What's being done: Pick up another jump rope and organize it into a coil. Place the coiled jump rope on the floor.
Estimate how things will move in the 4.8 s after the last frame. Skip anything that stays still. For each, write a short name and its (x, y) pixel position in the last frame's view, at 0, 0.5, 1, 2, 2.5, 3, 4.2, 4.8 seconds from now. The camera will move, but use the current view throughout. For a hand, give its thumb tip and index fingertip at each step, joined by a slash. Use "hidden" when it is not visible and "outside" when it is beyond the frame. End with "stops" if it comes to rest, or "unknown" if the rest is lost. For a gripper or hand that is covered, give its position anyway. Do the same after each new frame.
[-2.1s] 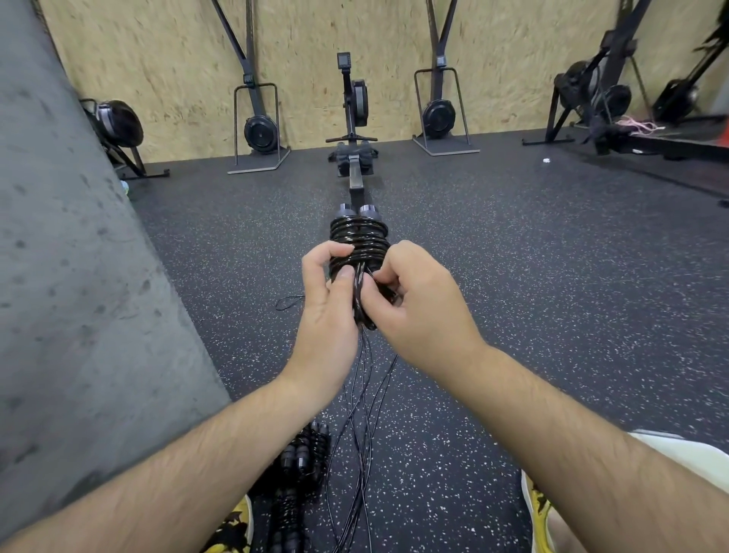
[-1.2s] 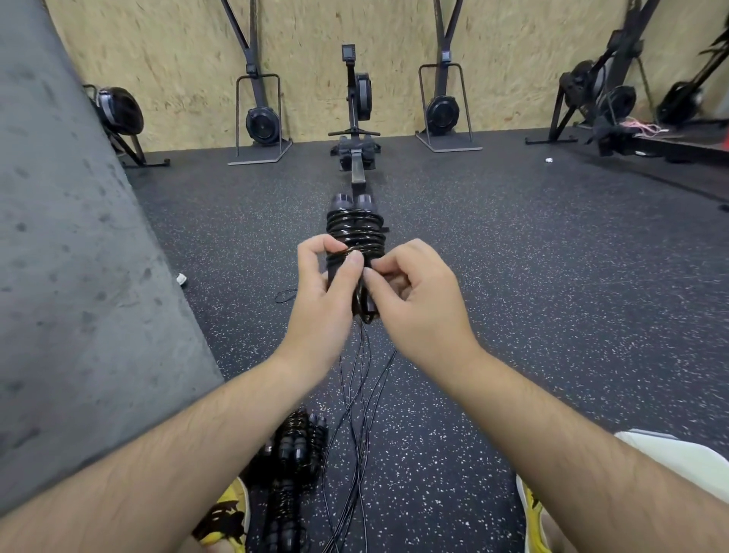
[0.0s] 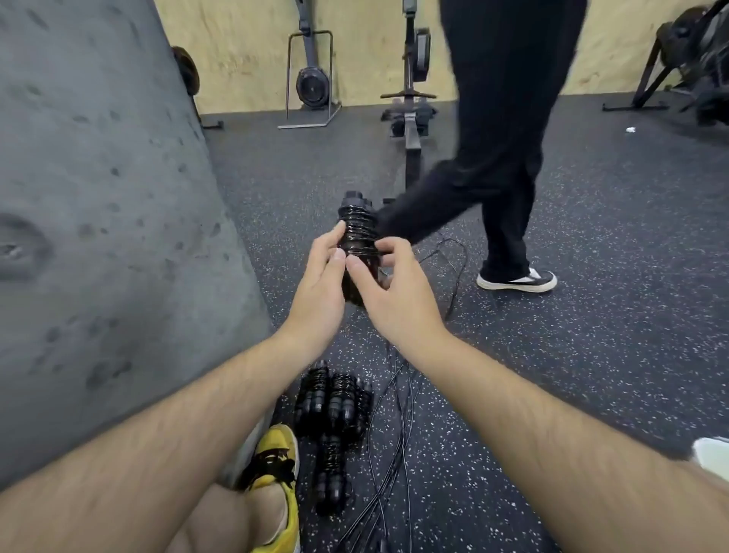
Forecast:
black jump rope: (359, 242) (359, 291) (373, 436) (356, 472) stops
black jump rope: (390, 479) (390, 479) (390, 479) (384, 467) (414, 447) (441, 444) (437, 448) (477, 454)
black jump rope: (407, 485) (407, 485) (407, 485) (398, 464) (439, 489) (467, 487) (473, 485) (488, 509)
left hand: (338, 251)/(348, 223) (340, 302)/(349, 289) (353, 439)/(358, 433) (388, 507)/(387, 506) (432, 530)/(436, 518) (445, 481)/(435, 480) (468, 488)/(474, 499) (483, 456)/(494, 464)
right hand: (349, 258)/(371, 245) (342, 294)/(365, 298) (366, 434)/(373, 445) (393, 496)/(418, 488) (439, 504)/(443, 510) (462, 490)/(471, 519) (471, 503)/(462, 506) (474, 405)/(466, 408)

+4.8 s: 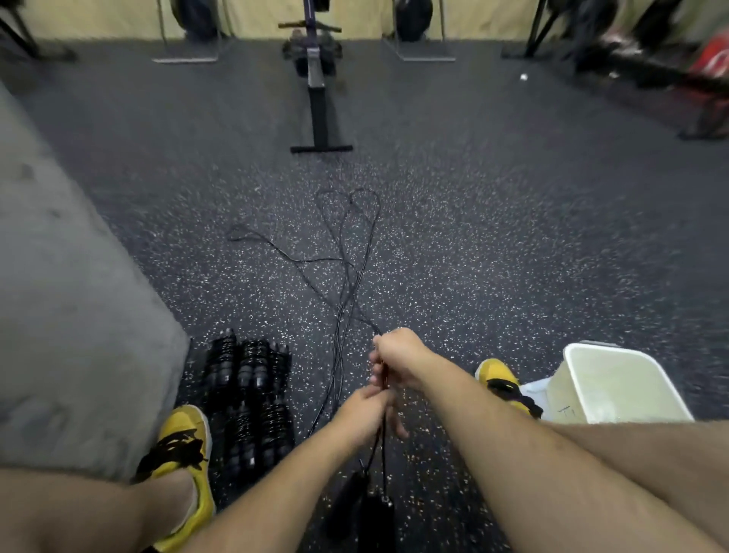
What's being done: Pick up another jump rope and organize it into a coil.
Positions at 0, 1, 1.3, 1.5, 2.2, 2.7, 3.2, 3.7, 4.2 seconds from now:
black jump rope: (370, 399) (378, 309) (362, 294) (364, 277) (381, 290) (368, 286) (356, 281) (358, 280) (354, 271)
black jump rope: (383, 450) (389, 415) (376, 395) (381, 391) (393, 391) (399, 391) (393, 391) (395, 391) (391, 400)
left hand: (390, 397)/(400, 403) (391, 271)/(390, 257) (329, 189)/(347, 214) (349, 188)/(358, 191) (402, 248)/(426, 239) (377, 197)/(388, 201) (355, 189)/(369, 193) (362, 187)/(381, 192) (361, 161)/(380, 164)
right hand: (380, 350)/(371, 355) (374, 206)/(374, 220) (361, 190)/(353, 196) (373, 240)/(360, 247) (412, 195)/(405, 192) (417, 251)/(409, 256) (449, 271)/(444, 286) (429, 255)/(414, 260) (374, 243)/(399, 232)

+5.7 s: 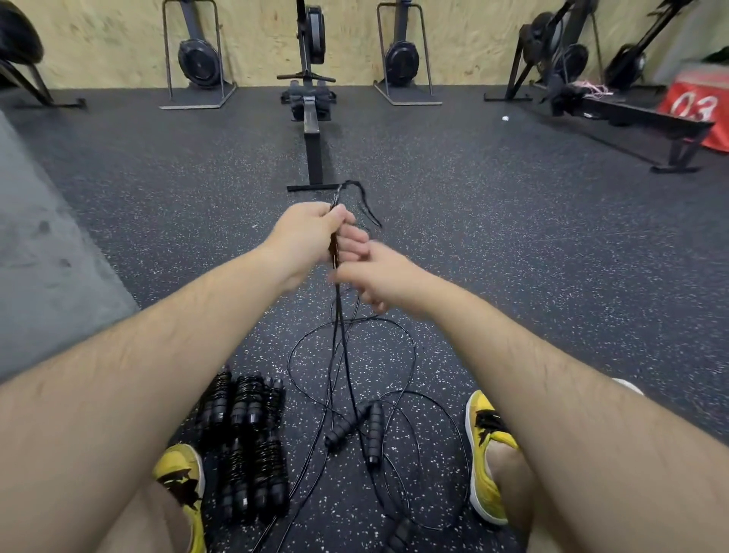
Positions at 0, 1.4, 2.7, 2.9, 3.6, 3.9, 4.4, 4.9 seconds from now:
black jump rope: (339, 296) (341, 296) (353, 296) (353, 300) (355, 324) (354, 313) (348, 319) (339, 321)
left hand: (343, 210)/(355, 225) (343, 250)/(350, 260) (348, 194)/(359, 195) (357, 246)/(369, 248) (351, 211)/(362, 222) (355, 277)/(364, 276) (349, 235)/(348, 248) (348, 250)/(351, 259)
right hand: (324, 271)/(347, 267) (360, 217)/(348, 219) (343, 268)/(351, 281) (356, 217)/(359, 233) (339, 281)/(346, 288) (350, 228)/(353, 227) (344, 283)/(351, 277) (342, 279)/(348, 279)

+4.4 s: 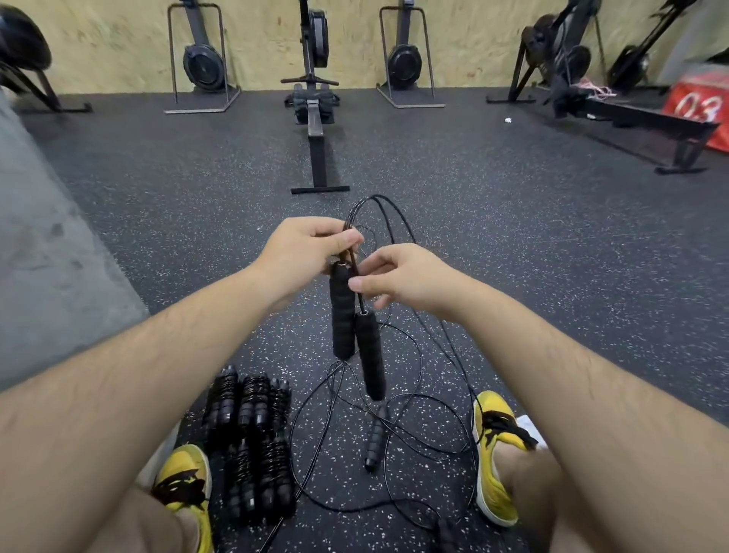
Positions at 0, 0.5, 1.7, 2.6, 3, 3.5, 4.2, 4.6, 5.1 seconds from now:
black jump rope: (357, 319) (347, 321) (348, 283) (351, 265) (358, 258) (380, 225) (326, 245) (342, 250) (361, 257)
left hand: (357, 236)/(356, 249) (357, 251)/(359, 260) (344, 213)/(351, 224) (327, 285)/(327, 248) (342, 280)/(333, 247) (362, 252)/(369, 200) (313, 280)/(314, 215) (351, 282)/(332, 210) (364, 288)/(365, 236)
right hand: (352, 283)/(359, 278) (351, 279)/(357, 280) (319, 300)/(351, 275) (351, 298)/(367, 228) (368, 278)/(373, 236) (256, 313)/(253, 312) (357, 251)/(375, 266) (367, 250)/(379, 245) (393, 213)/(381, 221)

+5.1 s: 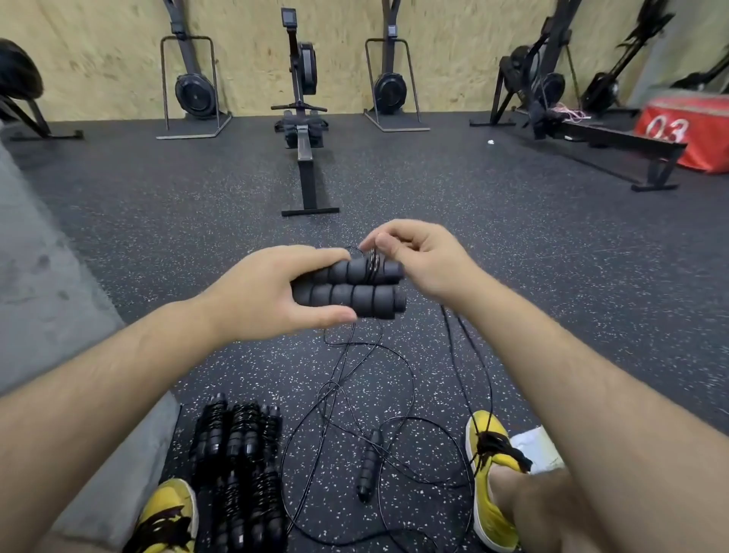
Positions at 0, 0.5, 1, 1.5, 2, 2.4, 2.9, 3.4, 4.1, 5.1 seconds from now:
black jump rope: (347, 285) (306, 262) (345, 286) (321, 276) (360, 290) (304, 260) (334, 307) (304, 265) (347, 237) (366, 276)
left hand: (350, 317)/(351, 265) (314, 288)/(296, 248) (345, 322)/(352, 265) (328, 306)/(322, 254) (353, 334)/(362, 268) (299, 297)/(295, 235) (316, 344)/(339, 272) (293, 300)/(288, 234) (327, 297)/(322, 215) (340, 319)/(333, 254)
right hand: (378, 242)/(366, 249) (352, 290)/(358, 303) (376, 282)/(368, 287) (348, 315)/(362, 334) (381, 282)/(376, 287) (321, 311)/(328, 336) (358, 268)/(361, 283) (296, 325)/(320, 348) (360, 264)/(357, 281) (371, 272)/(365, 287)

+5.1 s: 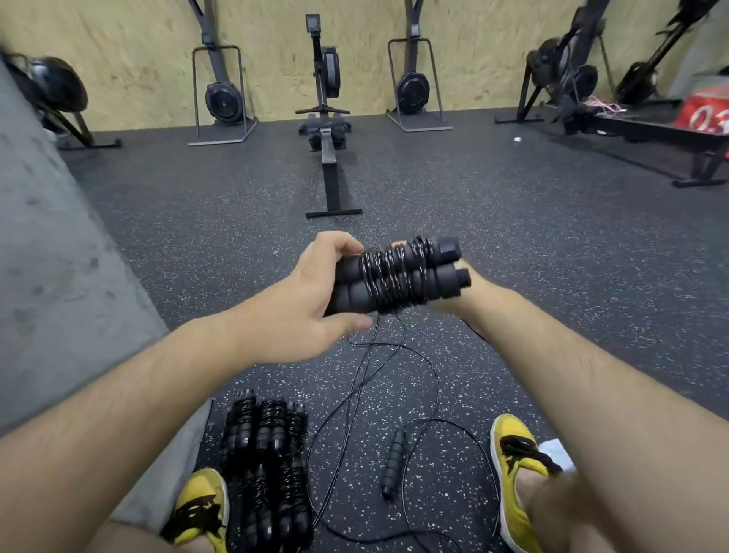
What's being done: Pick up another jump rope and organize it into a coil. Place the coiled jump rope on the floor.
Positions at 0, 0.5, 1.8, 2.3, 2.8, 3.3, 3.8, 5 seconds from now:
black jump rope: (394, 277) (348, 288) (328, 242) (318, 220) (319, 229) (299, 231) (274, 241) (223, 310)
left hand: (369, 319)/(363, 256) (311, 308)/(325, 264) (330, 231)/(330, 199) (305, 248)/(327, 182) (312, 257)/(331, 192) (311, 239)/(300, 194) (286, 249)/(268, 205) (205, 312)/(211, 304)
right hand: (399, 273)/(393, 288) (327, 333)/(350, 343) (347, 249)/(344, 206) (365, 241)/(349, 217) (338, 251)/(343, 258) (319, 261)/(308, 240) (293, 255)/(306, 264) (199, 331)/(239, 313)

